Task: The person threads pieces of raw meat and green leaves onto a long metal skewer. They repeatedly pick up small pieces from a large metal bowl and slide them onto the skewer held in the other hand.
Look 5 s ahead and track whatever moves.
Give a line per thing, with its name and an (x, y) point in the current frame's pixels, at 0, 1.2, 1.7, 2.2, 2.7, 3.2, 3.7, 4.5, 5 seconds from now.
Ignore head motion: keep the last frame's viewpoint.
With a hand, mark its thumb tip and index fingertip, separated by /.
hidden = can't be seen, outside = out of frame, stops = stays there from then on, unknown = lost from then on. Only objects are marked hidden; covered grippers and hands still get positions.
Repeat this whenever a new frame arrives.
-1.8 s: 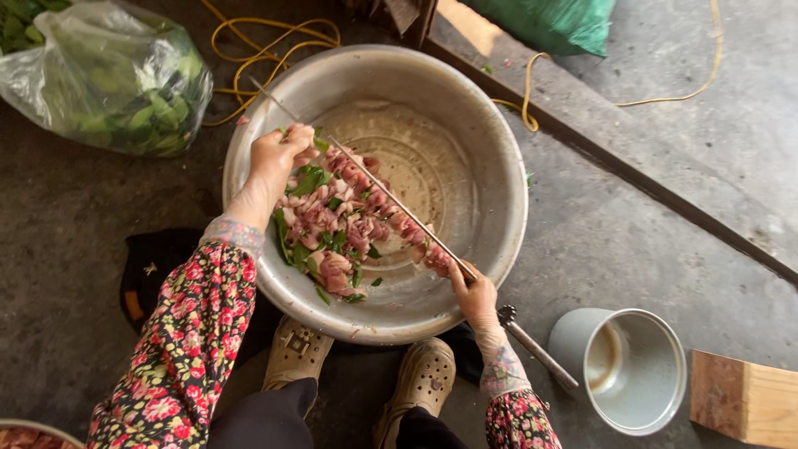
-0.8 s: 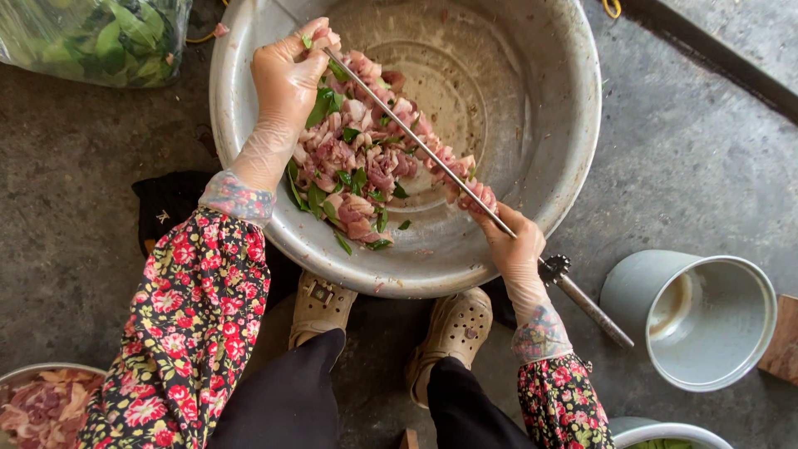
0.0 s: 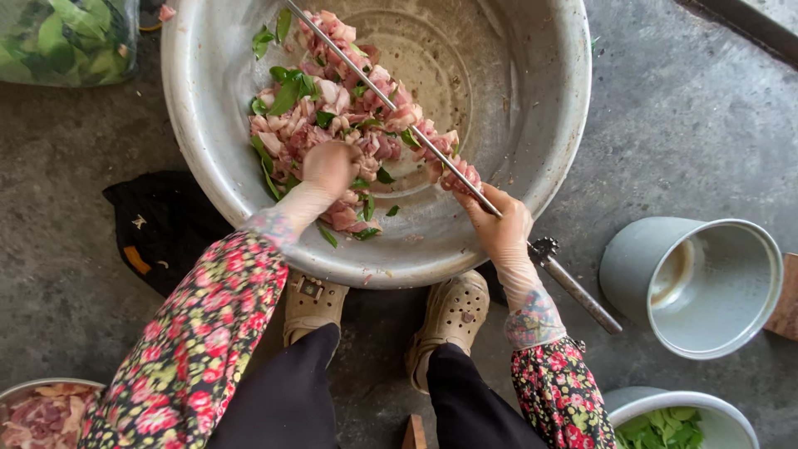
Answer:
long metal skewer: (439, 155) (431, 152) (440, 151) (434, 150) (435, 151) (436, 153) (425, 134) (425, 142) (429, 143)
pink raw meat piece: (401, 117) (404, 114) (414, 126) (412, 127) (415, 129) (415, 128) (420, 126) (415, 130) (413, 125)
pink raw meat piece: hidden (290, 9) (405, 118) (402, 119) (404, 122) (403, 121) (410, 119) (405, 125) (404, 119)
pink raw meat piece: hidden hidden hidden (324, 146) (316, 117) (307, 84) (280, 10) outside (333, 40)
left hand: (353, 159)/(354, 161) outside (337, 212)/(339, 208) (319, 154)/(327, 144) (343, 134)/(344, 129) (314, 92)/(318, 85) (279, 0)/outside outside (336, 29)/(346, 28)

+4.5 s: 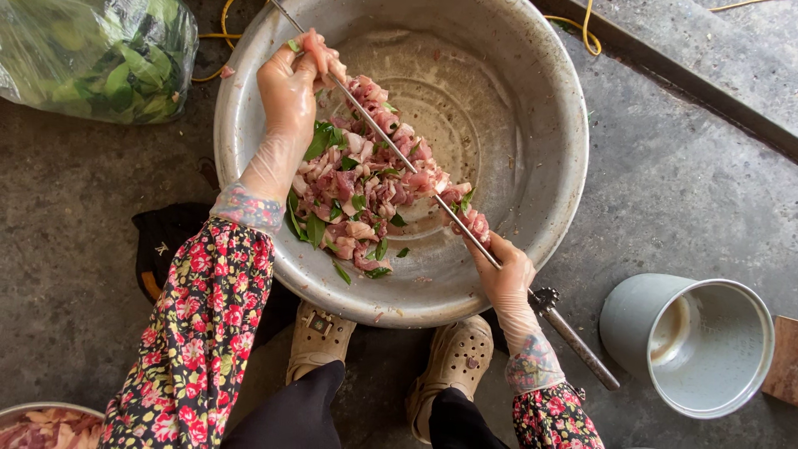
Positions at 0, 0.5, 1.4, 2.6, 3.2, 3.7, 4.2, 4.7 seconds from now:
pink raw meat piece: (318, 52) (366, 108) (418, 171) (416, 170) (416, 170) (417, 171) (417, 174) (417, 178)
green leaf: hidden hidden (328, 65) (365, 98) (363, 99) (365, 100) (413, 160) (415, 162)
pink raw meat piece: hidden hidden hidden hidden (313, 132) (329, 67) (402, 152) (402, 159)
left hand: (317, 41)/(325, 52) (370, 100)/(379, 100) (320, 62)/(322, 56) (334, 183)/(341, 179) (307, 122)/(321, 115) (325, 56)/(335, 52) (400, 150)/(415, 148) (331, 168)/(330, 162)

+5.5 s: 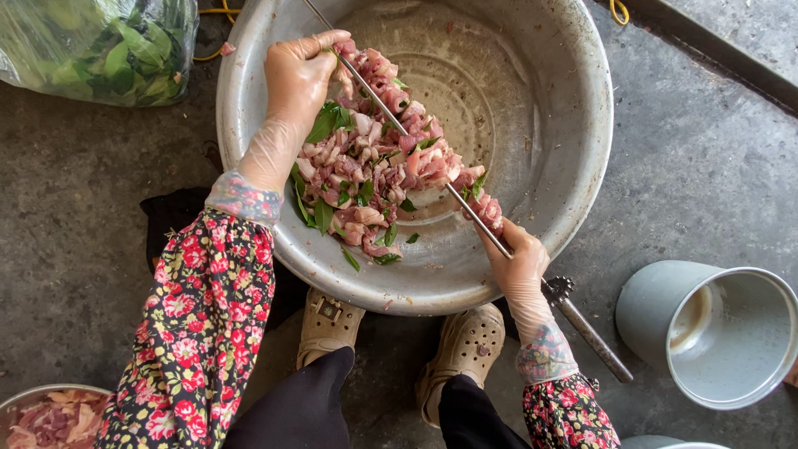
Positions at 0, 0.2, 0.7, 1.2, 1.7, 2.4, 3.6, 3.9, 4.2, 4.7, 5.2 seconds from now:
pink raw meat piece: (343, 55) (339, 61) (360, 80) (354, 67) (358, 67) (409, 133) hidden hidden hidden hidden hidden
pale fatty meat piece: hidden hidden hidden hidden hidden hidden (329, 49) (332, 51) (342, 48) (336, 41) (423, 124)
left hand: (333, 56)/(348, 37) (330, 65)/(345, 41) (349, 99)/(371, 110) (324, 35)/(339, 31) (346, 45)/(366, 38) (349, 171)/(347, 169) (315, 30)/(319, 28) (319, 44)/(334, 38) (321, 50)/(336, 34) (323, 39)/(329, 30) (397, 131)/(409, 118)

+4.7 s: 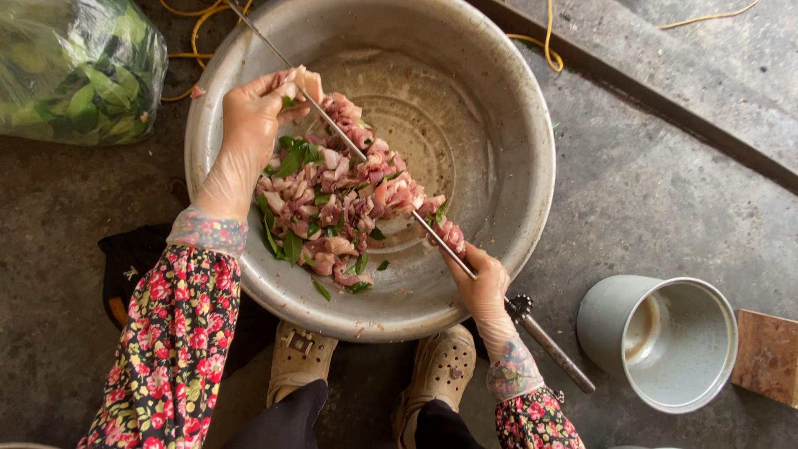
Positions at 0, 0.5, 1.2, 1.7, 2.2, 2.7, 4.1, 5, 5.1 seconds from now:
pale fatty meat piece: (304, 85) (387, 159) (376, 156) (375, 157) (374, 159) hidden hidden hidden hidden
fatty meat piece with leaf: hidden hidden (302, 184) (294, 102) (308, 101) (369, 151) (373, 149) (368, 152) (367, 153)
left hand: (292, 83)/(298, 75) (364, 165)/(374, 154) (302, 187)/(305, 188) (284, 92)/(290, 84) (302, 96)/(308, 76) (351, 161)/(365, 141) (295, 192)/(303, 191) (312, 221)/(307, 219) (305, 206)/(295, 203)

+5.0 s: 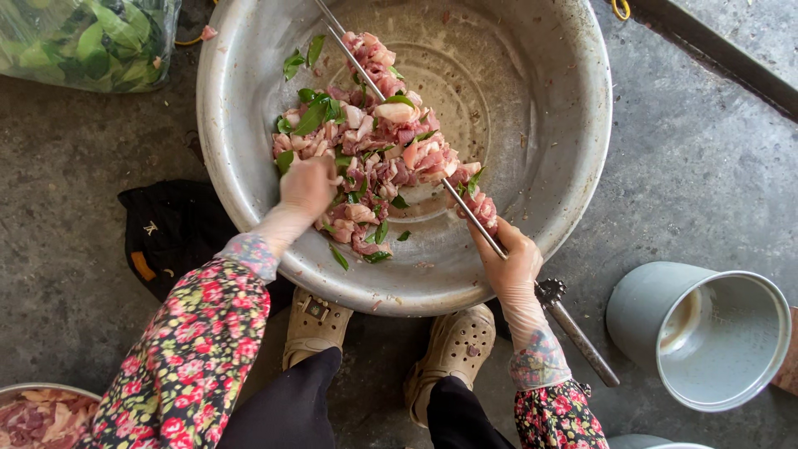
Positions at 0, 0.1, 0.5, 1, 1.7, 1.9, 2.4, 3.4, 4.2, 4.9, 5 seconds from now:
pink meat piece with leaf: hidden (316, 150) (302, 103) (300, 23) (336, 28) (332, 13) (333, 29) (383, 108) hidden hidden hidden
pink raw meat piece: hidden hidden hidden hidden hidden hidden hidden (318, 140) (314, 22) (371, 105) (380, 95)
left hand: (333, 183)/(327, 180) (326, 167)/(315, 163) (306, 97)/(308, 89) (293, 13)/outside (325, 43)/(336, 13) (326, 24)/(331, 6) (324, 37)/(335, 11) (315, 127)/(318, 122) (312, 13)/(312, 13) (347, 115)/(362, 103) (329, 138)/(339, 134)

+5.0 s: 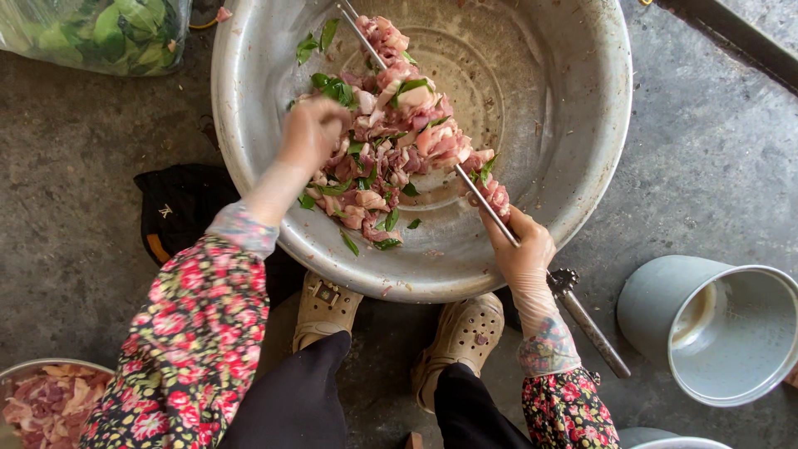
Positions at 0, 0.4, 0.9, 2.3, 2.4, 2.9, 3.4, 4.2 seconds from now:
pale fatty meat piece: hidden (340, 128) (325, 31) (399, 70) (398, 69) (388, 79) (382, 82) (382, 84)
pink raw meat piece: hidden hidden hidden hidden hidden hidden (322, 119) (325, 39)
left hand: (341, 122)/(351, 119) (333, 137)/(339, 134) (311, 11)/(317, 2) (387, 73)/(406, 69) (369, 92)/(384, 81) (346, 169)/(347, 162) (319, 111)/(328, 114) (324, 19)/(331, 17)

